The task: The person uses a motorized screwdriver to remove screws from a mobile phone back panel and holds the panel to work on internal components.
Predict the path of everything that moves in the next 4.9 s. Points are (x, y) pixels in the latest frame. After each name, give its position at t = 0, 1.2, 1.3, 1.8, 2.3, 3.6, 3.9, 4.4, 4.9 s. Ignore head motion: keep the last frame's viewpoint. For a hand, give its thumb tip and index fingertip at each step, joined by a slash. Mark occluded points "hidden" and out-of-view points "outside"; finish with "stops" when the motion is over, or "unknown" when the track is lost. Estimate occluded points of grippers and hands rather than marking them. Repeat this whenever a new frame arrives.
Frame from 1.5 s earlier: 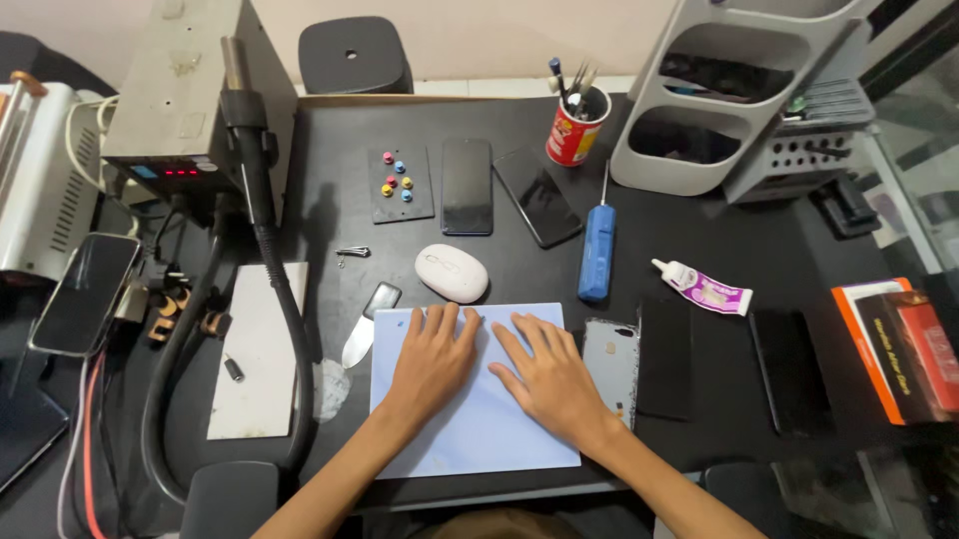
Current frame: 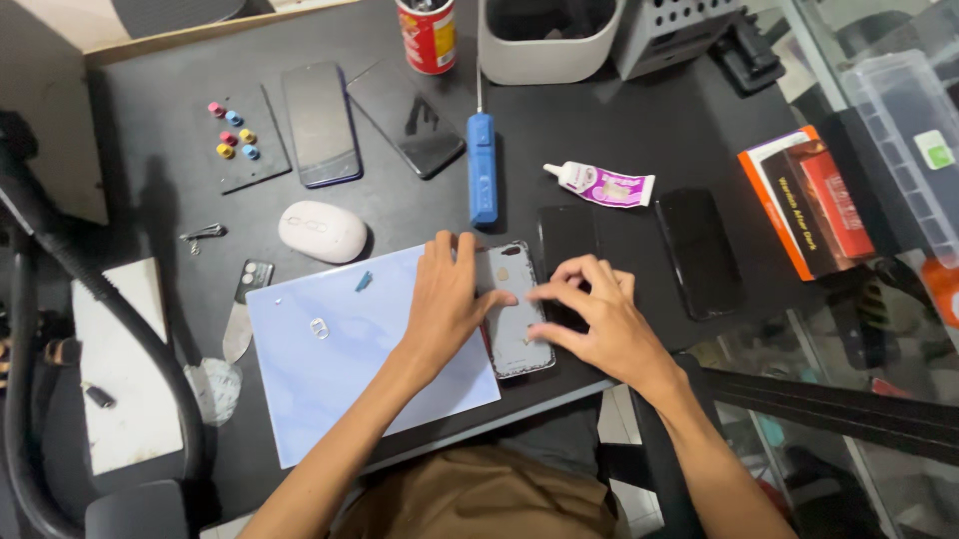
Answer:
gray phone back panel: (517, 308) (326, 358) (320, 356) (324, 353) (317, 334) (303, 328) (305, 334) (366, 375) (388, 351)
blue motorized screwdriver: (481, 168) (481, 168) (481, 168) (483, 172) (534, 285) (504, 279) (521, 271) (476, 337) (484, 319)
small copper flex cable: hidden (428, 322) (423, 311) (423, 269) stops
left hand: (513, 299)/(479, 246) (323, 328)/(322, 286) (328, 332)/(322, 284) (335, 332)/(335, 267) (289, 287)/(349, 260) (272, 275)/(355, 264) (271, 279)/(357, 277) (379, 318)/(418, 355) (347, 325)/(345, 317)
right hand: (532, 340)/(533, 304) (425, 344)/(426, 324) (419, 319)/(419, 310) (453, 170)/(489, 122) (491, 276)/(469, 268) (467, 306)/(469, 253) (478, 292)/(482, 244) (442, 369)/(422, 337) (449, 353)/(439, 309)

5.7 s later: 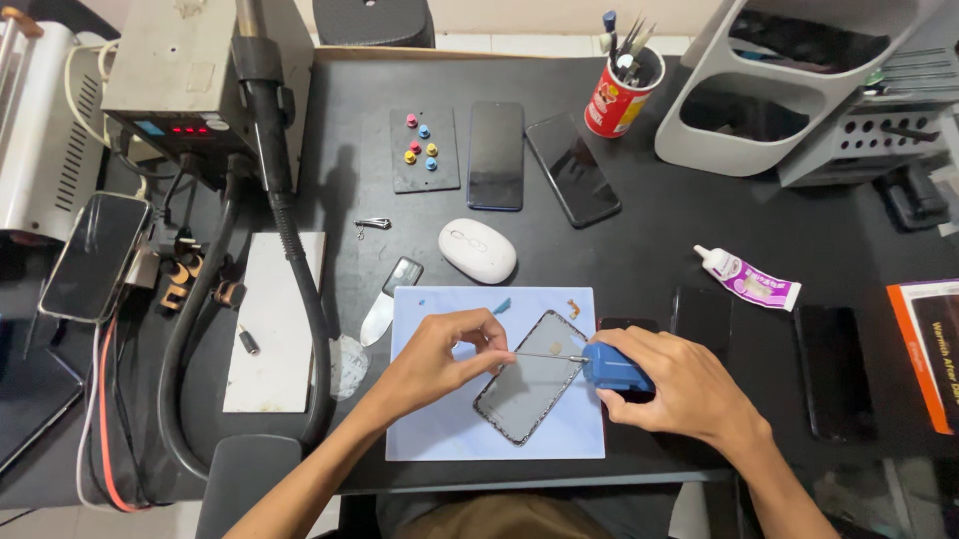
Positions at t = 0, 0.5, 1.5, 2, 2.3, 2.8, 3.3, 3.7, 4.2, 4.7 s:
gray phone back panel: (532, 376) (532, 376) (532, 376) (532, 376) (532, 376) (532, 376) (532, 376) (532, 376) (557, 367) (506, 335)
blue motorized screwdriver: (617, 368) (634, 357) (660, 335) (637, 351) (642, 354) (659, 365) (713, 336) (700, 316) (738, 314) (682, 313)
left hand: (513, 360)/(499, 355) (530, 378)/(518, 372) (527, 360)/(524, 354) (534, 360)/(524, 349) (540, 385)/(533, 371) (532, 417)/(551, 406) (488, 353)/(479, 341) (559, 277)/(562, 271) (569, 348)/(553, 285) (532, 330)/(515, 280)
right hand: (605, 396)/(599, 343) (608, 382)/(636, 331) (627, 353)/(666, 315) (605, 370)/(643, 331) (612, 376)/(652, 339) (621, 380)/(672, 345) (670, 343)/(728, 318) (657, 327)/(717, 307) (689, 316)/(752, 296) (645, 325)/(681, 280)

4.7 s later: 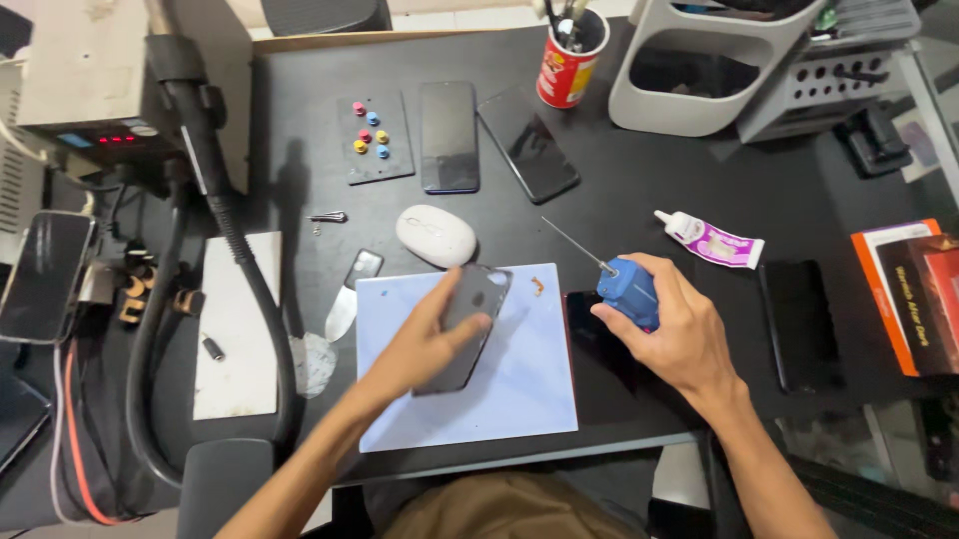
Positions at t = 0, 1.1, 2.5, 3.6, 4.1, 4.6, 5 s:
gray phone back panel: (462, 329) (335, 292) (336, 300) (409, 335) stops
blue motorized screwdriver: (631, 293) (498, 294) (506, 231) (572, 343) (569, 337) (567, 342) (566, 347)
small teal phone component: (462, 293) (462, 293) (524, 293) (492, 230) stops
left hand: (488, 322)/(471, 273) (316, 246)/(364, 231) (303, 247)/(374, 233) (402, 291)/(463, 291) (403, 288)/(467, 286) (399, 287)/(463, 287) (394, 284)/(464, 285)
right hand: (596, 308)/(629, 260) (488, 317)/(498, 279) (495, 260)/(515, 221) (552, 360)/(563, 309) (553, 356)/(563, 306) (552, 362)/(560, 310) (550, 368)/(558, 313)

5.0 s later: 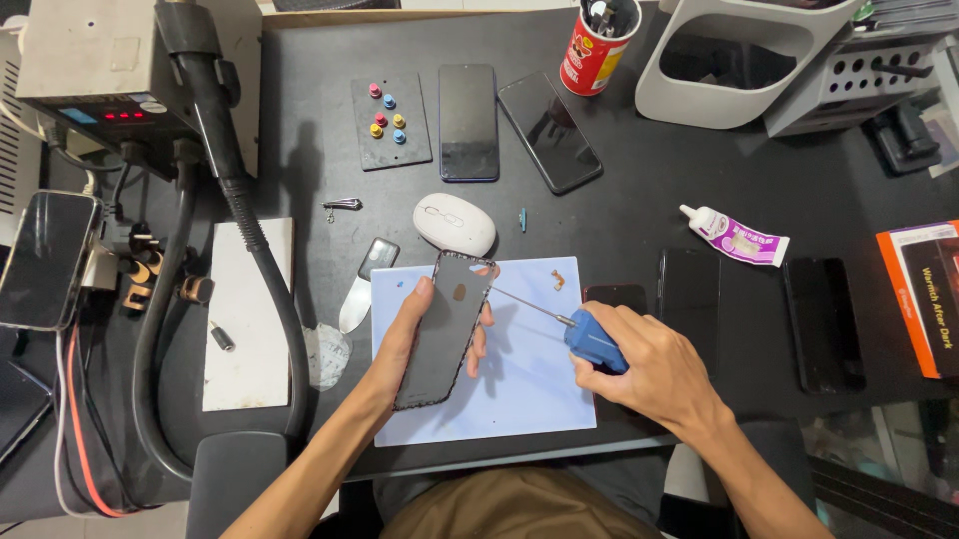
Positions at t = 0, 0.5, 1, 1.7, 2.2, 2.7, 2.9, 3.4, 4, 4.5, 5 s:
gray phone back panel: (445, 329) (444, 328) (444, 328) (449, 321) (461, 314) (459, 315) (459, 316) (458, 314) stops
left hand: (424, 276)/(492, 276) (426, 276)/(494, 276) (428, 277)/(489, 278) (438, 275)/(484, 274) (474, 307)/(491, 294) (470, 305)/(490, 291) (470, 305)/(490, 291) (469, 302)/(487, 288) stops

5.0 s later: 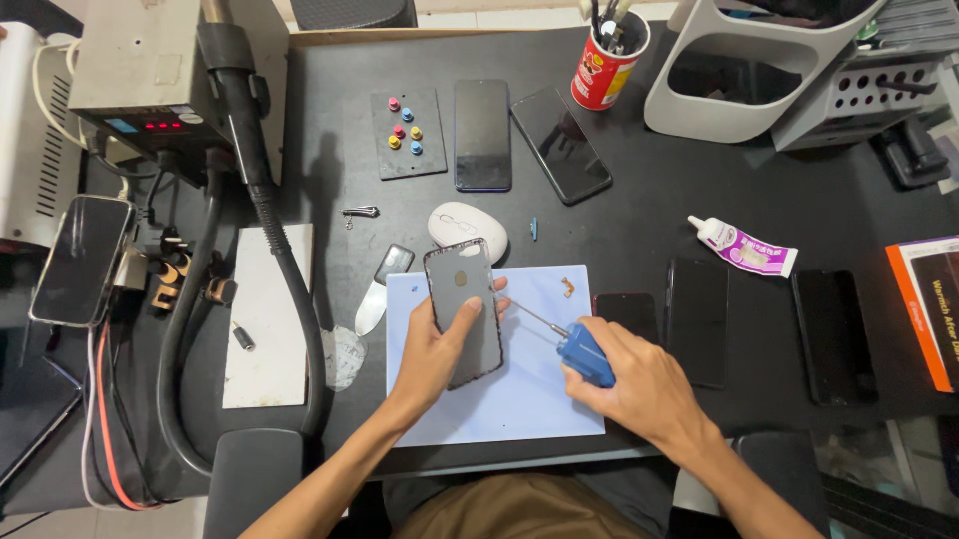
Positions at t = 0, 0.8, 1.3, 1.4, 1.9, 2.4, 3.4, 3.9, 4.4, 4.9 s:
gray phone back panel: (465, 313) (454, 308) (455, 302) (455, 304) (516, 341) (512, 283) (485, 273) (494, 276) (492, 277) (500, 283)
blue motorized screwdriver: (587, 355) (578, 361) (589, 361) (599, 354) (613, 356) (591, 363) (587, 364) (584, 362) (583, 362) (574, 364)
left hand: (475, 301)/(491, 285) (466, 293)/(481, 273) (466, 291)/(481, 269) (468, 291)/(479, 274) (513, 346)/(522, 309) (479, 291)/(501, 295) (455, 284)/(477, 298) (464, 287)/(484, 300) (461, 288)/(486, 297) (465, 288)/(498, 299)
right hand: (569, 373)/(583, 325) (559, 378)/(572, 334) (573, 380)/(581, 335) (583, 371)/(590, 326) (601, 385)/(584, 334) (569, 381)/(564, 334) (572, 385)/(579, 339) (568, 383)/(577, 337) (568, 383)/(575, 338) (558, 385)/(568, 334)

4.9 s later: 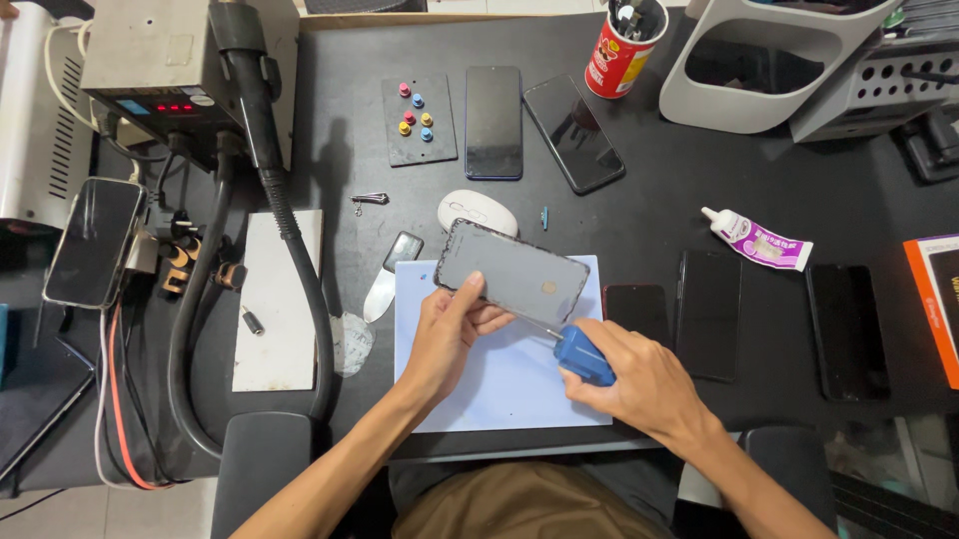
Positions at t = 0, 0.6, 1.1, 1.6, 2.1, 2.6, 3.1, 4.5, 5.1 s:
gray phone back panel: (511, 274) (510, 275) (510, 277) (514, 275) (529, 284) (528, 285) (531, 285) (542, 281) (442, 254)
blue motorized screwdriver: (584, 356) (580, 359) (578, 356) (613, 346) (592, 358) (591, 359) (584, 359) (573, 362) (604, 352)
left hand: (475, 279)/(508, 290) (471, 277)/(506, 284) (469, 275)/(505, 280) (475, 285)/(482, 262) (481, 283)/(495, 261) (481, 281)/(493, 260) (483, 282)/(495, 261) (493, 283)/(505, 259) (481, 291)/(493, 259)
right hand: (568, 377)/(578, 327) (562, 379)/(572, 336) (560, 375)/(570, 326) (593, 364)/(603, 318) (576, 380)/(581, 334) (577, 383)/(581, 336) (571, 384)/(576, 336) (558, 384)/(565, 340) (584, 371)/(590, 320)

